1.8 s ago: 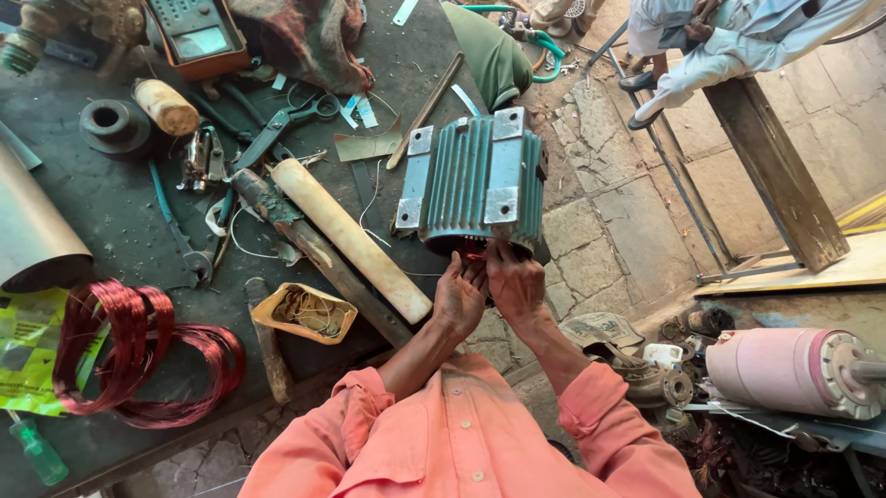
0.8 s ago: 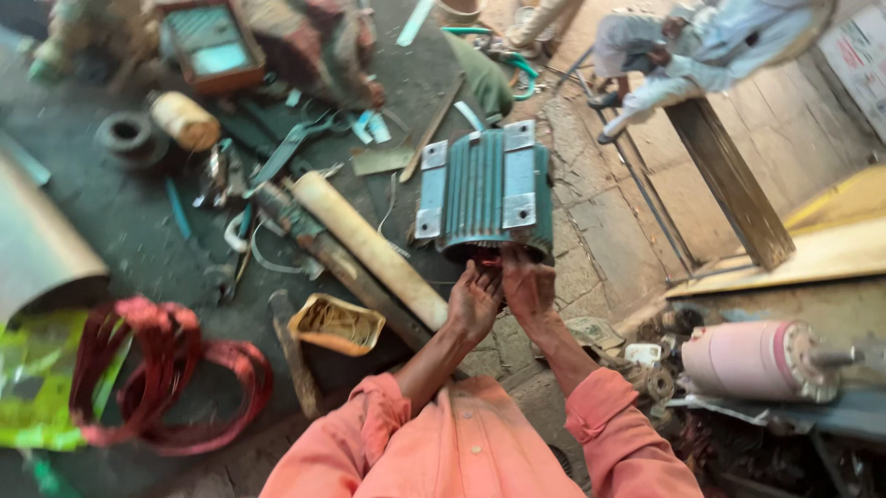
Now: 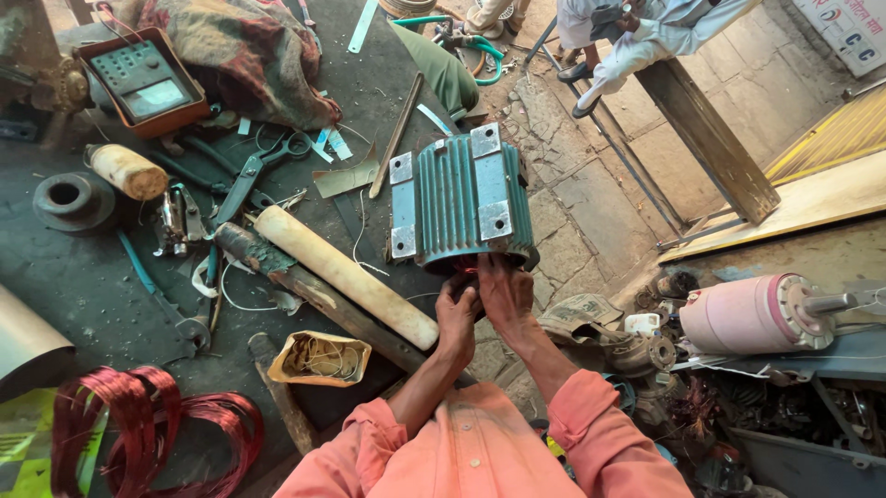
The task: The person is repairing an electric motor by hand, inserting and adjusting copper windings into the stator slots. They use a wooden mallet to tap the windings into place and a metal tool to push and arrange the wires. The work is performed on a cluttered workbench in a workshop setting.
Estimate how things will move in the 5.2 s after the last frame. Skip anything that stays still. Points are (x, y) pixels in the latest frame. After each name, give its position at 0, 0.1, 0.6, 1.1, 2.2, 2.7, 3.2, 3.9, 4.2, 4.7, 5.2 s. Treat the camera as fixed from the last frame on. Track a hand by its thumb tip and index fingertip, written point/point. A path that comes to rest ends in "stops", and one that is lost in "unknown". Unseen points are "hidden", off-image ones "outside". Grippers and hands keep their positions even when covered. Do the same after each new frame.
thin white binding string: hidden hidden hidden hidden (493, 273) (477, 310) (482, 304) (405, 256) (405, 270) (467, 310) (389, 284)
left hand: (472, 283)/(470, 268) (474, 283)/(469, 269) (477, 280)/(469, 266) (483, 255)/(469, 275) (477, 271)/(480, 262) (450, 261)/(455, 254) (473, 294)/(473, 292) (255, 188)/(269, 193) (295, 170)/(317, 168) (461, 235)/(462, 226) (381, 210)/(396, 198)
right hand: (487, 269)/(487, 252) (483, 266)/(485, 249) (475, 256)/(476, 252) (485, 263)/(484, 257) (499, 274)/(502, 258) (548, 281)/(542, 275) (516, 306)/(507, 266) (547, 331)/(544, 334) (544, 329)/(543, 311) (477, 297)/(473, 275) (413, 296)/(413, 286)

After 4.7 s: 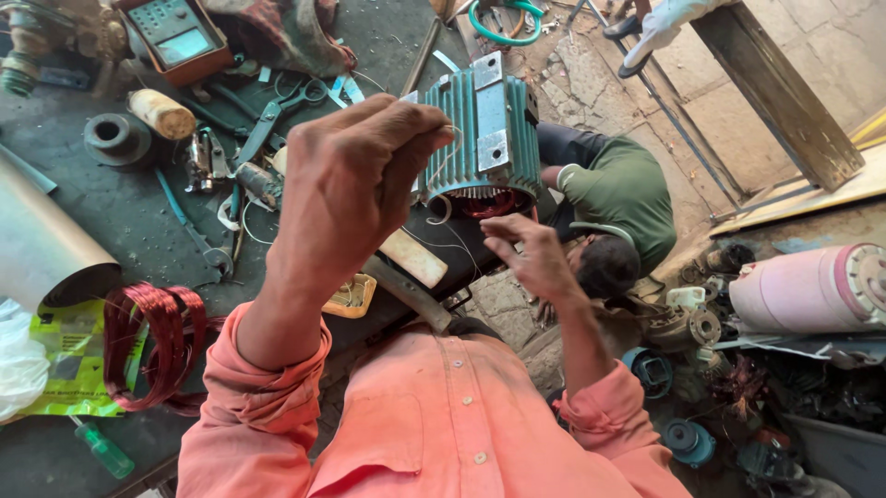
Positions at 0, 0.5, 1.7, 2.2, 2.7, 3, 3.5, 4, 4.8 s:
teal finned motor stator: (479, 138) (479, 138) (479, 138) (459, 143) (459, 135) (455, 136) (457, 139) (454, 144) (452, 146)
thin white binding string: (446, 210) (394, 217) (487, 252) (511, 229) hidden hidden hidden hidden hidden
left hand: (438, 133)/(439, 125) (354, 99)/(368, 85) (479, 251)/(483, 252) (479, 229)/(484, 214) (476, 227)/(470, 211) (467, 239)/(459, 215) (480, 240)/(469, 222) (487, 235)/(473, 215) (486, 228)/(471, 219)
right hand: (487, 242)/(483, 220) (428, 246)/(429, 236) (509, 262)/(511, 254) (526, 229)/(527, 223) (516, 217)/(519, 206) (499, 207)/(497, 196) (492, 202)/(491, 188) stops

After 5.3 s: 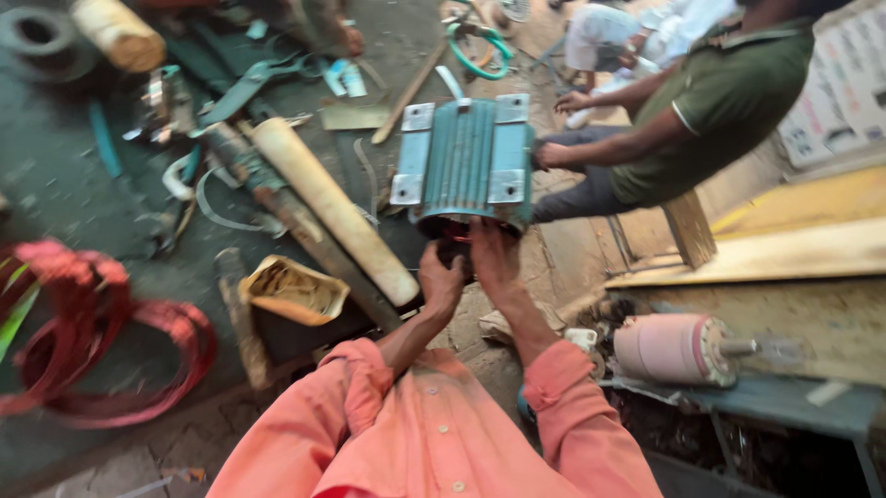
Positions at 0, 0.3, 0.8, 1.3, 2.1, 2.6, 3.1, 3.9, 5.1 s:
teal finned motor stator: (468, 163) (467, 162) (466, 164) (464, 166) (499, 177) (479, 163) (493, 165) (470, 158) (470, 159)
left hand: (461, 250)/(447, 233) (461, 254)/(449, 238) (403, 164)/(366, 140) (424, 138)/(389, 138) (490, 173)/(453, 160) (464, 146)/(426, 129) (473, 155)/(426, 133) (434, 248)/(426, 233) (427, 253)/(418, 237)
right hand: (475, 224)/(474, 206) (477, 232)/(472, 210) (487, 242)/(482, 221) (539, 194)/(540, 194) (532, 184)/(535, 174) (515, 191)/(518, 179) (531, 244)/(532, 240) (472, 229)/(475, 220) (454, 216)/(451, 205)

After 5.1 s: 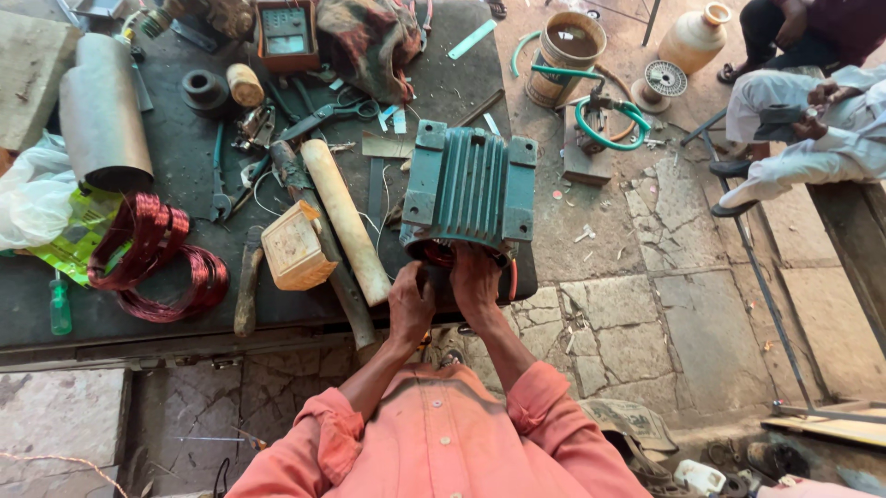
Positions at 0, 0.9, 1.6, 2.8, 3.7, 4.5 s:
thin white binding string: hidden hidden (455, 273) (439, 274) (443, 261) (437, 297)
left hand: (427, 279)/(421, 262) (443, 269)/(439, 266) (440, 278)/(434, 270) (438, 292)/(437, 286) (432, 276)/(438, 266) (437, 263)/(438, 259)
right hand: (457, 248)/(455, 236) (454, 249)/(452, 237) (462, 301)/(465, 288) (460, 257)/(462, 253) (451, 256)/(456, 248) (450, 367)/(449, 362)

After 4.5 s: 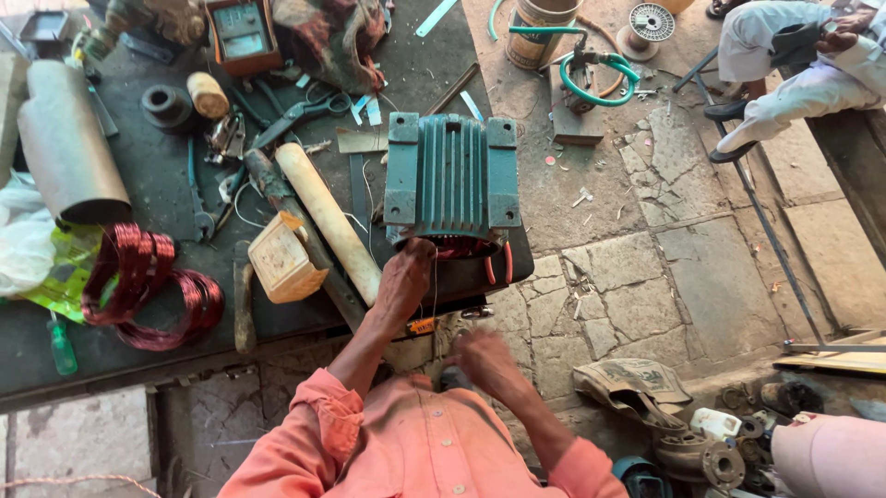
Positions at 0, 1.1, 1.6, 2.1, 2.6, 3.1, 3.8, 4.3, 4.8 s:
thin white binding string: (435, 288) (448, 262) (454, 266) (438, 278) (435, 274) (438, 258) (436, 269) (437, 258) (434, 265)
left hand: (430, 255)/(430, 250) (424, 263)/(434, 252) (429, 257)/(434, 248) (425, 274)/(409, 245) (417, 270)/(411, 241) (433, 267)/(411, 241) (420, 273)/(412, 240) (426, 261)/(426, 253) (428, 258)/(428, 251)
right hand: (456, 355)/(455, 350) (465, 263)/(455, 270) (468, 264)/(455, 275) (472, 284)/(473, 276) (466, 279)/(468, 267) (447, 271)/(451, 253) (451, 271)/(452, 250) (448, 265)/(443, 252) (448, 264)/(441, 250)

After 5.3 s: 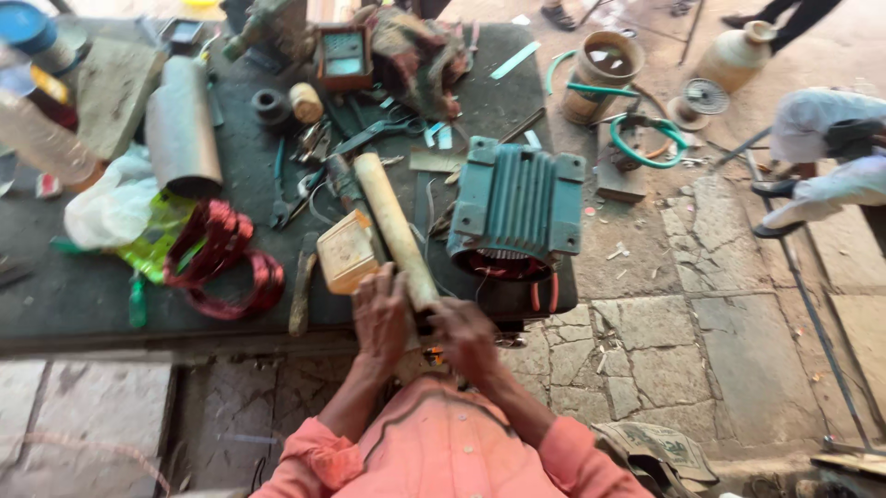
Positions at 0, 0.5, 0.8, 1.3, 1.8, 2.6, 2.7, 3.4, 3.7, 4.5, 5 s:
pale cylindrical wooden mallet: (396, 232) (391, 218) (403, 252) (480, 322) (612, 313) (622, 227) (648, 183) (717, 229) (552, 317) (567, 297) (610, 348)
long dark worn stick: (377, 256) (367, 228) (372, 263) (375, 315) (479, 372) (480, 390) (488, 388) (482, 380) (476, 374) (442, 363) (424, 370)
yellow plastic container: (349, 253) (335, 248) (321, 247) stops
left hand: (403, 290)/(400, 274) (400, 280)/(373, 246) (392, 276)/(353, 244) (384, 355)/(374, 350) (477, 378)/(481, 377) (489, 373)/(489, 363) (495, 366)/(494, 358) (488, 376)/(477, 355) (486, 372)/(469, 348) (451, 357)/(434, 337) (438, 361)/(428, 343)
right hand: (440, 324)/(434, 303) (404, 286)/(410, 243) (414, 293)/(421, 258) (479, 389)/(490, 350) (627, 368)/(652, 311) (672, 289)/(672, 215) (686, 282)/(717, 207) (706, 318)/(771, 255) (575, 341)/(568, 308) (536, 357)/(562, 316) (589, 390)/(640, 357)

